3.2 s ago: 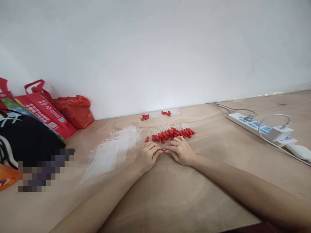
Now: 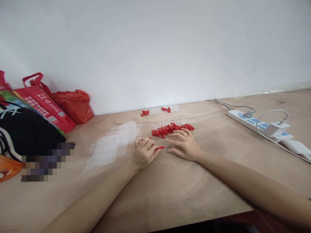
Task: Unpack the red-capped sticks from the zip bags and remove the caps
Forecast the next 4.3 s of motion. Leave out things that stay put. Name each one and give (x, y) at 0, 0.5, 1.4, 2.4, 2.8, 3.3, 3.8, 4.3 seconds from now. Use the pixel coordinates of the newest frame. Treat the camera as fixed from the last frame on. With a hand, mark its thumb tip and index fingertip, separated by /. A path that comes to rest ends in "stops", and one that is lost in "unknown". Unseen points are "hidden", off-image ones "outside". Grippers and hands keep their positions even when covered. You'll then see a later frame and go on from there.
red cap: (161, 148) (162, 148) (161, 151) (142, 138) (141, 137) hidden hidden hidden
clear stick: (167, 146) (166, 148) (166, 151) (171, 138) hidden hidden hidden hidden
red cap: hidden hidden hidden hidden hidden (153, 133) (152, 141) (160, 147)
clear stick: hidden hidden hidden hidden hidden hidden (161, 134) (167, 147)
left hand: (159, 149)/(157, 150) (161, 149)/(164, 146) (159, 151)/(161, 154) (147, 138)/(144, 137) (147, 137)/(145, 137) (159, 134)/(155, 134) (149, 143)/(149, 141) (157, 150)/(159, 146)
right hand: (170, 151)/(166, 142) (169, 149)/(165, 146) (170, 152)/(169, 152) (176, 142)/(173, 141) (170, 144)/(169, 141) (177, 136)/(175, 136) (174, 142)/(173, 131) (169, 147)/(167, 146)

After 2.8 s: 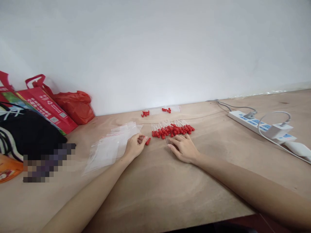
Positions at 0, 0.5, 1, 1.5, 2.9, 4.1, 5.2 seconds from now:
red cap: hidden (153, 134) (152, 142) (160, 149) (135, 137) hidden (138, 142)
clear stick: hidden hidden (162, 135) (168, 148) (172, 137) hidden hidden
red cap: hidden hidden hidden hidden hidden (153, 135) (158, 150)
left hand: (148, 138)/(146, 138) (159, 135)/(155, 135) (149, 144)/(149, 143) (157, 151)/(159, 147) (136, 139)/(137, 134) (158, 135)/(154, 136) (159, 153)/(160, 148)
right hand: (170, 146)/(169, 143) (177, 137)/(175, 137) (174, 143)/(173, 132) (170, 148)/(167, 147) (178, 140)/(174, 138) (173, 140)/(173, 140) (167, 152)/(164, 148)

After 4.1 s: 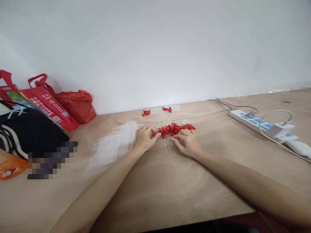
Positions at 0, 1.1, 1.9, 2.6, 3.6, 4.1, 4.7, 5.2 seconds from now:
red cap: (154, 134) (158, 148) (160, 152) (138, 137) hidden hidden hidden hidden
clear stick: hidden (166, 148) (166, 151) (172, 138) hidden hidden hidden hidden
red cap: hidden hidden hidden hidden (154, 129) (159, 149) (159, 153) (158, 154)
clear stick: hidden hidden hidden hidden (159, 123) (167, 147) (164, 152) (165, 153)
left hand: (159, 134)/(154, 135) (159, 151)/(161, 147) (158, 151)/(159, 153) (140, 139)/(139, 136) (154, 132)/(153, 132) (155, 151)/(157, 148) (158, 154)/(159, 155) (158, 155)/(158, 156)
right hand: (173, 139)/(174, 139) (168, 150)/(165, 147) (170, 150)/(170, 151) (174, 139)/(171, 140) (170, 141)/(169, 135) (168, 148)/(166, 146) (169, 151)/(168, 151) (170, 152)/(169, 152)

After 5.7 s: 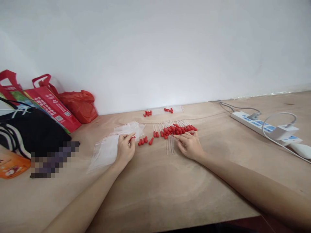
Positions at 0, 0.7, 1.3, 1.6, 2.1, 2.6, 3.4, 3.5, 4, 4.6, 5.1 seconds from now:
red cap: hidden hidden (161, 131) (156, 132) (161, 149) (162, 153) (135, 136) (137, 137) hidden hidden hidden
clear stick: hidden hidden hidden (162, 125) (169, 148) (167, 153) (173, 135) (173, 137) hidden hidden hidden
red cap: hidden hidden hidden hidden hidden hidden hidden hidden (155, 134) (151, 128) (162, 149)
clear stick: hidden hidden hidden hidden hidden hidden hidden hidden hidden (153, 121) (168, 148)
left hand: (134, 138)/(136, 134) (140, 139)/(140, 135) (164, 131)/(162, 133) (155, 136)/(155, 137) (160, 153)/(163, 145) (161, 155)/(163, 157) (137, 138)/(137, 132) (138, 138)/(137, 134) (155, 137)/(152, 136) (152, 129)/(149, 131) (160, 149)/(159, 150)
right hand: (178, 140)/(173, 138) (166, 153)/(167, 143) (177, 138)/(175, 138) (177, 139)/(175, 133) (170, 149)/(167, 147) (171, 153)/(169, 152) (179, 139)/(174, 137) (177, 140)/(174, 139) (168, 153)/(169, 142) (173, 144)/(172, 136) (171, 151)/(167, 144)

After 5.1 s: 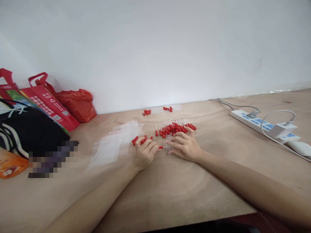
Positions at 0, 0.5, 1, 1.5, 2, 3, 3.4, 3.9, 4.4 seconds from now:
red cap: (161, 148) (161, 152) (159, 152) (135, 135) hidden hidden hidden hidden hidden
clear stick: (167, 147) (166, 151) (168, 151) (173, 138) hidden hidden hidden hidden hidden
red cap: hidden hidden hidden hidden hidden (157, 146) (161, 148) (162, 152) (160, 152)
clear stick: hidden hidden hidden hidden hidden (166, 143) (169, 147) (167, 151) (167, 151)
left hand: (159, 148)/(158, 148) (162, 152)/(163, 151) (153, 151)/(155, 154) (136, 137)/(137, 131) (148, 140)/(147, 137) (154, 148)/(154, 147) (162, 151)/(163, 142) (161, 153)/(163, 154) (156, 152)/(159, 154)
right hand: (170, 150)/(166, 143) (169, 151)/(166, 151) (176, 150)/(174, 150) (178, 140)/(174, 139) (167, 154)/(168, 142) (171, 147)/(168, 134) (170, 147)/(167, 145) (171, 150)/(170, 150) (174, 148)/(172, 149)

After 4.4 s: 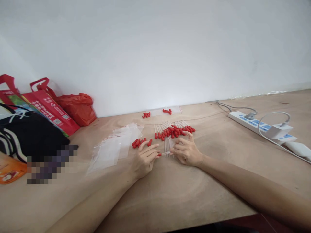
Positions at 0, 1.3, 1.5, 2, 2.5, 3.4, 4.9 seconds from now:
red cap: hidden hidden hidden (149, 133) (160, 151) (161, 156) hidden
clear stick: hidden hidden hidden hidden (167, 149) (167, 155) (170, 143)
left hand: (155, 155)/(159, 157) (158, 132)/(152, 137) (157, 133)/(152, 136) (149, 135)/(148, 138) (160, 152)/(157, 155) (160, 156)/(159, 158) (159, 135)/(154, 138)
right hand: (174, 151)/(172, 151) (169, 154)/(169, 141) (174, 165)/(170, 141) (170, 154)/(169, 137) (169, 151)/(166, 145) (171, 154)/(170, 153) (171, 143)/(171, 140)

